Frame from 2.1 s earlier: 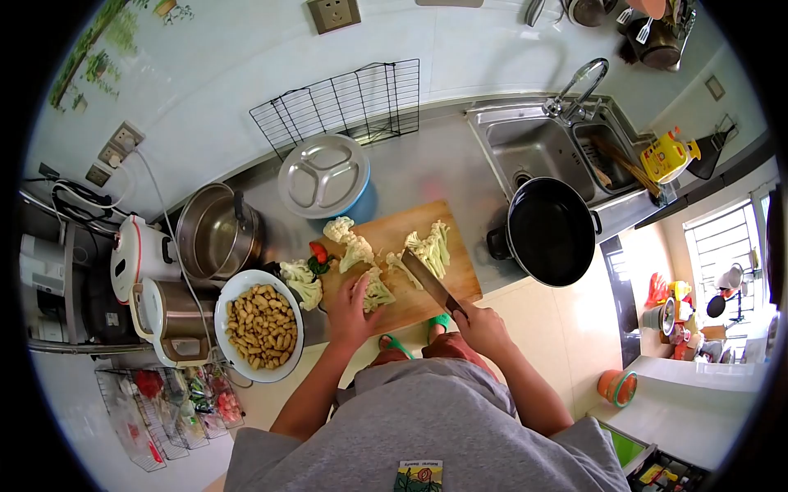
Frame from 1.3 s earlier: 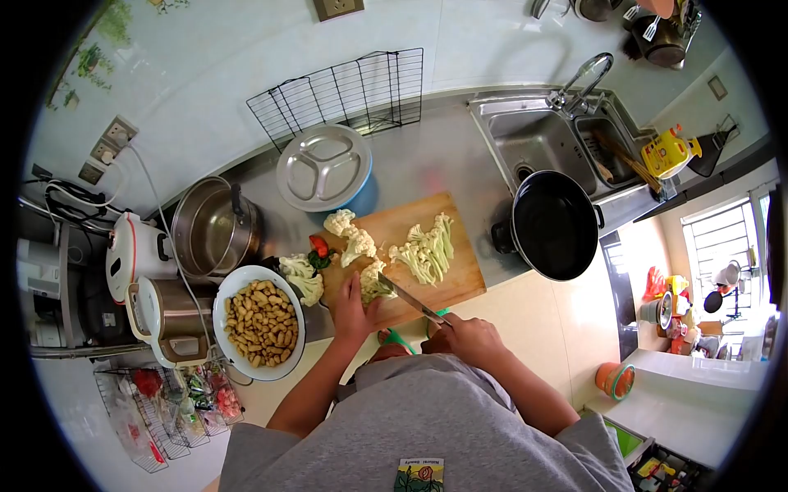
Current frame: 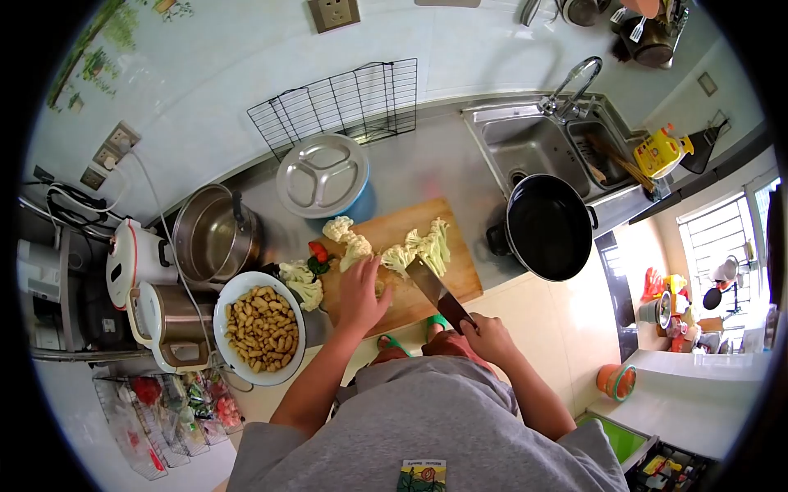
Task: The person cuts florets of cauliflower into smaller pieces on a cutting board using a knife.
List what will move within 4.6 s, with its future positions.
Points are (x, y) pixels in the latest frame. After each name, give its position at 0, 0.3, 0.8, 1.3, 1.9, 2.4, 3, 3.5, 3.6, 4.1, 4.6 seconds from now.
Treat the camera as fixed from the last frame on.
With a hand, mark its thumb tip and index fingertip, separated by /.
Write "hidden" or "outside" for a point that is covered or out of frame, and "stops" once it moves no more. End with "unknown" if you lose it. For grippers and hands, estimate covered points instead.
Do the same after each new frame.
kitchen knife: (437, 292) (437, 287) (425, 293) (423, 294) (425, 288) (423, 302) (417, 295) (417, 294) (416, 295) (421, 281) (425, 291)
cauliflower floret with long pale green stems: (377, 285) (393, 264) (392, 275) (391, 278) stops
left hand: (387, 287)/(378, 258) (387, 269)/(390, 251) (389, 276)/(386, 267) (387, 277)/(384, 270) (385, 280)/(383, 268) (382, 286)/(378, 280) (381, 284)/(381, 282) (382, 284)/(383, 278) (379, 284)/(381, 278) (383, 283)/(383, 278) (384, 281)/(385, 273)
right hand: (463, 324)/(466, 326) (465, 322)/(467, 317) (446, 325)/(454, 322) (450, 325)/(456, 321) (448, 321)/(453, 315) (451, 331)/(452, 324) (445, 326)/(451, 318) (448, 336)/(451, 316) (450, 336)/(452, 318) (446, 311)/(450, 308) (453, 320)/(460, 316)

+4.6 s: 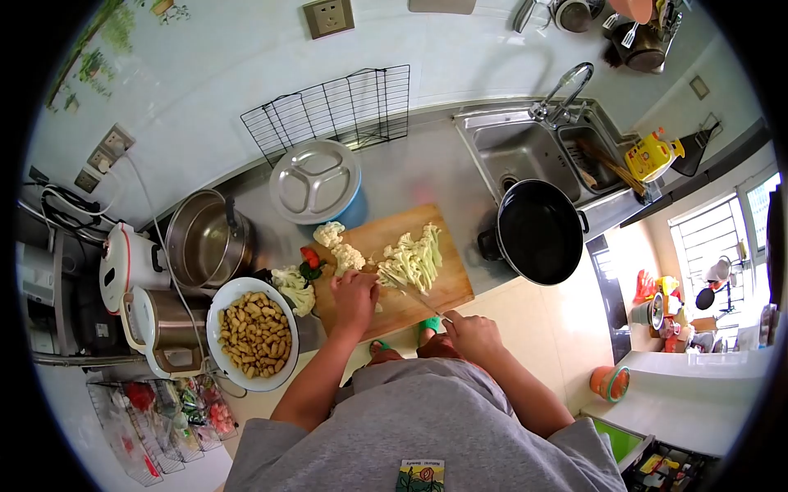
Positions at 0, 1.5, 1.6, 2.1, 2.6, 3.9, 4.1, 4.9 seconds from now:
cauliflower floret with long pale green stems: (378, 285) (363, 295) (361, 297) (374, 282) (380, 279) (377, 281) stops
left hand: (376, 287)/(377, 278) (368, 306)/(355, 281) (365, 310)/(350, 286) (382, 296)/(360, 275) (385, 290)/(364, 274) (378, 293)/(361, 278) (377, 293)/(361, 278) (369, 295)/(358, 276)

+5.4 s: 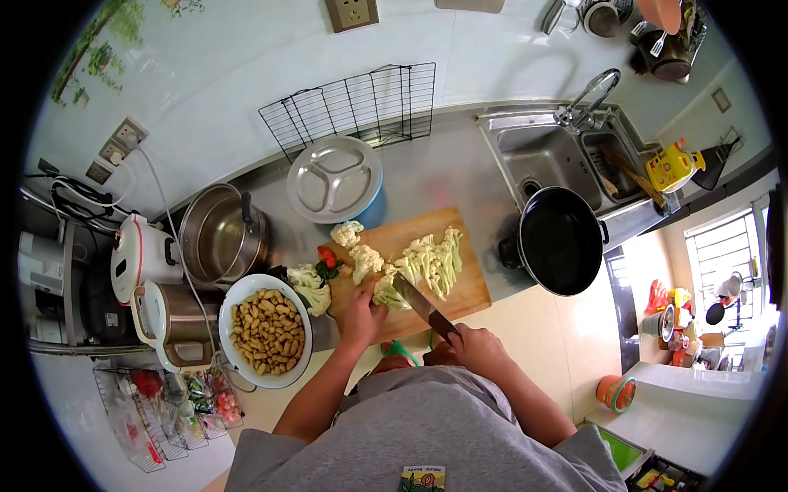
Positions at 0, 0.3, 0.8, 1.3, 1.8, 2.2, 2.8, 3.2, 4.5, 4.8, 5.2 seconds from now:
kitchen knife: (424, 306) (416, 308) (421, 303) (420, 308) (413, 318) (426, 305) (427, 307) (424, 297) (410, 320) (406, 315) (409, 307)
left hand: (382, 306)/(371, 284) (381, 306)/(374, 283) (375, 310)/(370, 288) (375, 308)/(372, 285) (371, 317)/(367, 293) (373, 311)/(360, 289) (381, 311)/(369, 288) (372, 310)/(364, 289) (373, 304)/(368, 296) (371, 305)/(367, 302) (369, 307)/(364, 304)
right hand: (453, 336)/(458, 337) (436, 335)/(444, 333) (443, 335)/(450, 334) (448, 336)/(454, 335) (438, 343)/(442, 337) (459, 329)/(464, 326) (459, 336)/(461, 332) (449, 325)/(455, 325) (439, 349)/(445, 349) (430, 343)/(438, 344) (434, 338)/(440, 339)

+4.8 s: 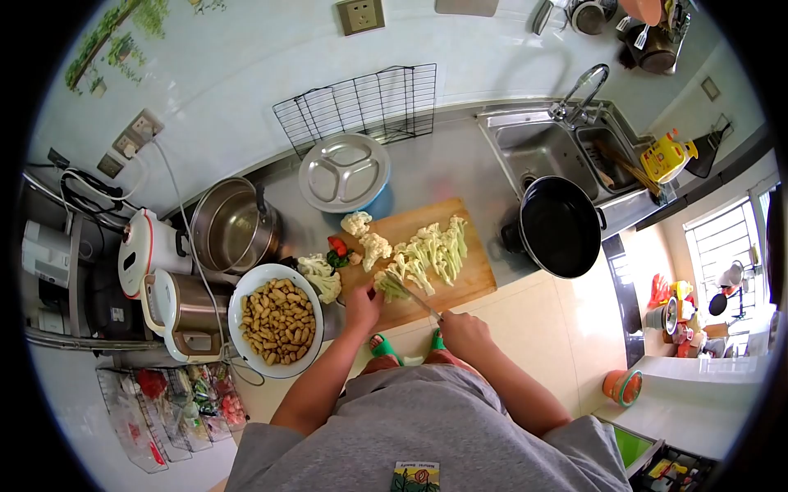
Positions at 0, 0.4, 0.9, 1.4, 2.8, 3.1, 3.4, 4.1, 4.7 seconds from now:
kitchen knife: (415, 298) (418, 291) (420, 302) (412, 303) (411, 306) (412, 303) (412, 301) (398, 295) (414, 303)
left hand: (381, 290)/(377, 288) (379, 293)/(374, 291) (380, 290)/(377, 288) (380, 290)/(376, 288) (383, 304)/(385, 296) stops
right hand: (440, 324)/(447, 326) (444, 320)/(449, 322) (444, 327)/(452, 328) (444, 329)/(445, 324) (447, 333)/(448, 325) (448, 329)/(449, 321) (444, 325)/(446, 317) (430, 316)/(430, 310) (449, 325)/(450, 320)

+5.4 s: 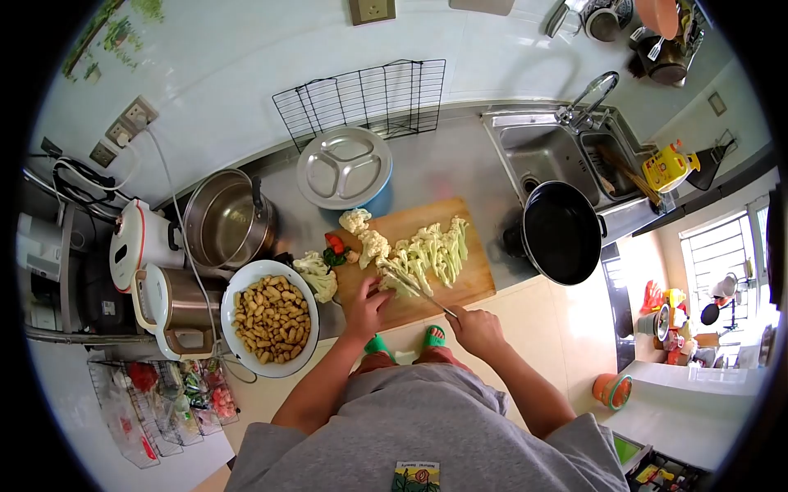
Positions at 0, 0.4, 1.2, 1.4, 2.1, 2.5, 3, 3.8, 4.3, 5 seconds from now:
kitchen knife: (421, 293) (416, 306) (405, 307) (411, 295) (419, 311) (413, 311) (412, 296) (411, 310) stops
cauliflower floret with long pale green stems: (393, 284) (385, 294) (382, 295) (387, 300) (385, 294) (386, 293) (385, 297) stops
left hand: (387, 299)/(392, 292) (380, 311)/(383, 303) (382, 309)/(386, 303) (377, 310)/(381, 304) (376, 301)/(379, 294) (376, 301)/(379, 295) (372, 307)/(378, 299) (374, 311)/(377, 304) (366, 312)/(376, 303) (367, 310)/(376, 302)
right hand: (448, 318)/(452, 313) (445, 331)/(446, 324) (430, 328)/(435, 324) (437, 321)/(441, 317) (444, 333)/(447, 327) (445, 335)/(449, 333) (441, 325)/(446, 321) (442, 332)/(450, 330) stops

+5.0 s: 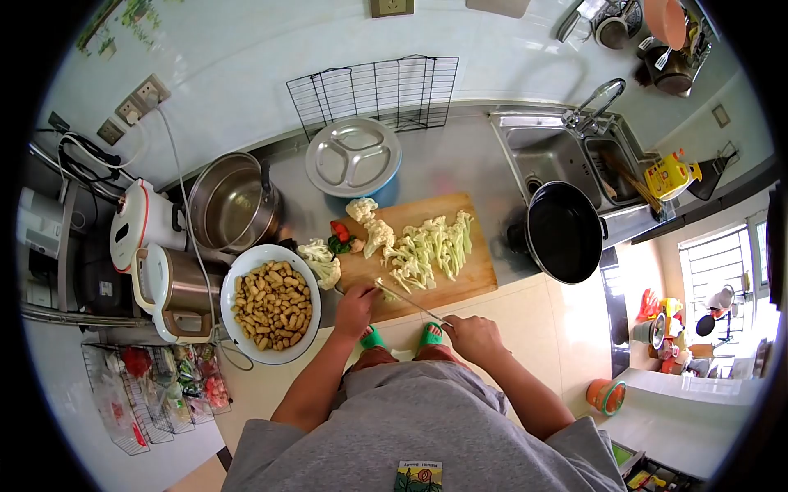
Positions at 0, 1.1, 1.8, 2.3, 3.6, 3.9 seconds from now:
kitchen knife: (412, 304) (407, 301) (403, 283) (414, 302) (406, 301) (400, 293)
left hand: (369, 299)/(379, 291) (374, 302)/(379, 295) (371, 306)/(378, 296) (378, 302)/(382, 293) (361, 295)/(361, 288) (353, 283)/(355, 271)
right hand: (446, 329)/(448, 326) (438, 324)/(443, 323) (428, 312)/(433, 312) (444, 327)/(447, 324) (435, 325)/(440, 325) (428, 318)/(435, 319)

